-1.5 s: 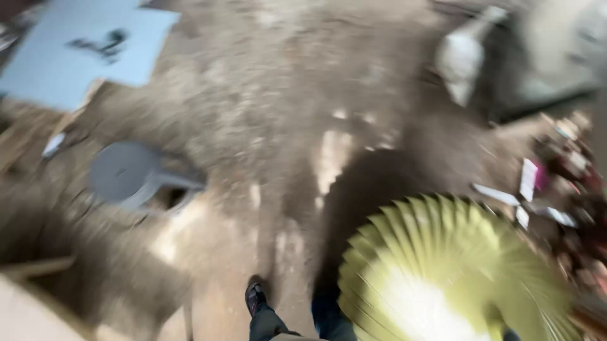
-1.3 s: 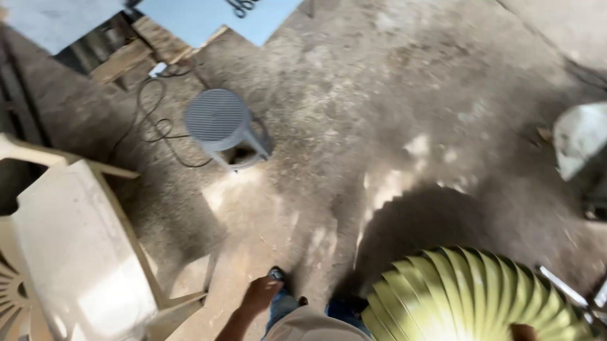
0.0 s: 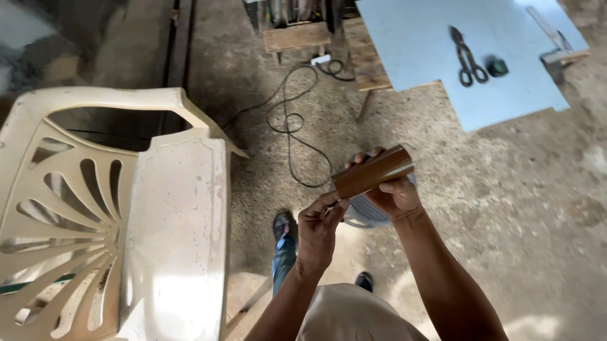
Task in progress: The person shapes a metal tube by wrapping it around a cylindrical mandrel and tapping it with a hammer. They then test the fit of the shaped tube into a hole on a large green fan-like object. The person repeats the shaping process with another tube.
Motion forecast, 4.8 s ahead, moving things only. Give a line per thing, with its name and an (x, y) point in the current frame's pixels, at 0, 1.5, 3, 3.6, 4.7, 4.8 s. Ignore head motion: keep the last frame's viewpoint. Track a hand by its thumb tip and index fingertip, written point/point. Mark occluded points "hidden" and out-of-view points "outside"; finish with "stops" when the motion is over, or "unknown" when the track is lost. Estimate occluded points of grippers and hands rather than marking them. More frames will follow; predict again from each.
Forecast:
brown metal tube: (373, 171) outside outside outside outside outside
left hand: (345, 202)/(347, 194) outside outside outside outside outside
right hand: (381, 186)/(374, 153) outside outside outside outside outside

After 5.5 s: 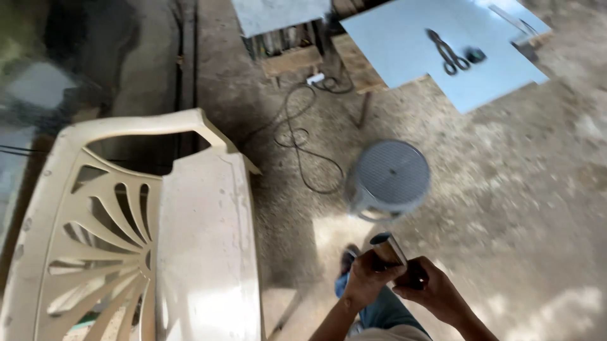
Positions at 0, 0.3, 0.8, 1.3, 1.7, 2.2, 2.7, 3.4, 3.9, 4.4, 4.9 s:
brown metal tube: (390, 253) (278, 138) (216, 21) outside outside outside hidden hidden outside stops
left hand: (401, 268)/(394, 263) (286, 139)/(280, 140) (221, 14)/(214, 13) outside outside outside outside outside outside outside outside
right hand: (398, 288)/(403, 271) (290, 156)/(290, 145) (223, 30)/(226, 19) outside outside outside outside outside outside outside outside

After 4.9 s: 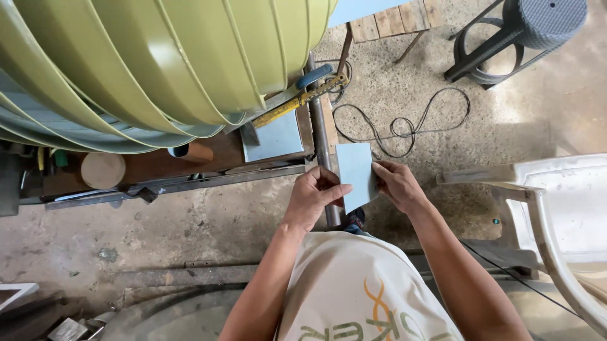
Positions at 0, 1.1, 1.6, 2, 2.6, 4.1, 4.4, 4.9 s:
brown and blue sheet metal piece: (357, 175) (353, 196) (354, 198) (336, 209) (349, 191) (342, 193) stops
left hand: (345, 186)/(337, 184) (313, 177)/(322, 192) (321, 180)/(317, 179) (323, 181)/(318, 189) (315, 171)/(325, 188) (314, 169)/(326, 184) stops
right hand: (376, 164)/(368, 165) (368, 187)/(370, 185) (377, 172)/(379, 187) (339, 184)/(339, 198) (356, 167)/(370, 180) (344, 164)/(352, 178) (346, 170)/(342, 190) (348, 164)/(346, 180)

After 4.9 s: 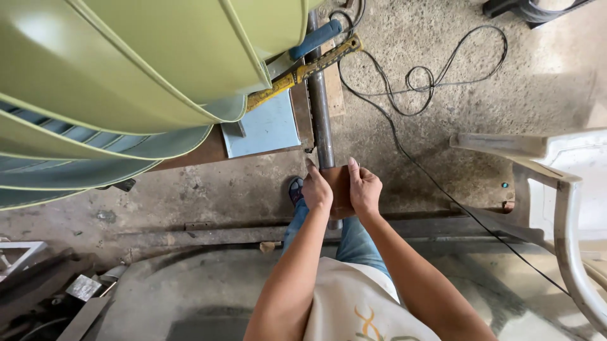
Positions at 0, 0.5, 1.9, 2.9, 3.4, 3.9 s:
right hand: (351, 159)/(347, 176) (345, 156)/(329, 169) (351, 159)/(342, 180) (348, 158)/(340, 173) (346, 159)/(340, 173) (347, 157)/(342, 168)

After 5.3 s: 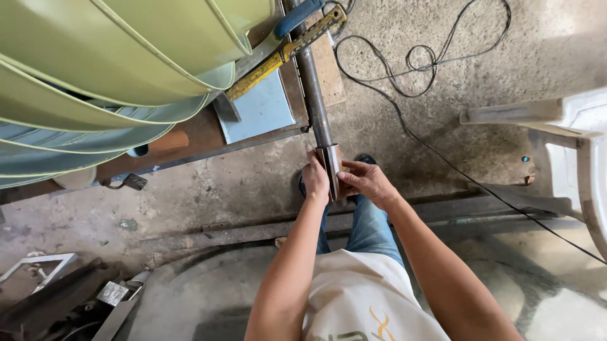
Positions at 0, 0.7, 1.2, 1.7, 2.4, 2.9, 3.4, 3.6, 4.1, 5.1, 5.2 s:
brown and blue sheet metal piece: (331, 172) (334, 168) (333, 167) (329, 164) (328, 160) (326, 153) (327, 155) (326, 154) (324, 153) (331, 165) (332, 166)
yellow-handled hammer: (279, 59) (279, 59) (279, 59) (271, 65) (298, 113) (374, 134) (355, 145) (352, 144) (383, 139) (371, 204) (371, 205)
left hand: (309, 147)/(328, 159) (312, 148)/(318, 158) (333, 158)/(330, 164) (341, 158)/(332, 161) (347, 157)/(319, 167) (341, 153)/(321, 163) (342, 155)/(322, 163) (340, 155)/(322, 162) (344, 149)/(311, 162) (324, 144)/(346, 154) (326, 144)/(345, 154)
right hand: (342, 172)/(338, 164) (338, 170)/(339, 160) (348, 148)/(350, 142) (286, 61)/(270, 53) (333, 114)/(336, 114) (402, 152)/(407, 148) (385, 148)/(397, 141) (383, 147)/(395, 140) (405, 156)/(417, 154) (370, 224)/(382, 236) (368, 224)/(379, 235)

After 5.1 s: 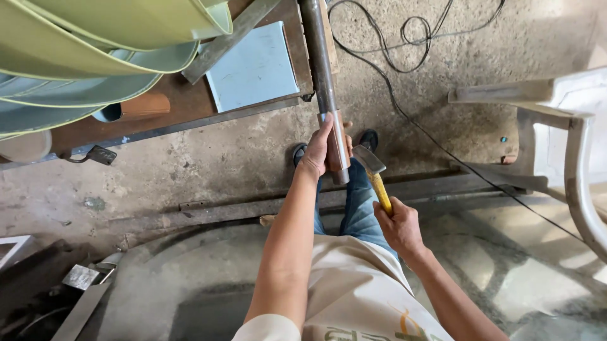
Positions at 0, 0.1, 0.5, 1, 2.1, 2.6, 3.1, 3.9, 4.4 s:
yellow-handled hammer: (377, 183) (375, 184) (365, 185) (364, 187) (382, 198) (368, 182) (388, 183) (390, 185) (364, 154)
left hand: (329, 117)/(349, 129) (332, 117)/(348, 129) (324, 110)/(345, 126) (318, 110)/(346, 127) (316, 116)/(347, 132) (315, 114)/(343, 124) (315, 118)/(346, 132) (316, 107)/(342, 123) (316, 106)/(345, 123)
right hand: (375, 204)/(386, 216) (373, 204)/(383, 216) (364, 203)/(374, 213) (363, 206)/(367, 212) (376, 207)/(376, 214) (368, 199)/(373, 205) (370, 189)/(376, 201) (370, 178)/(373, 189) (366, 170)/(372, 178)

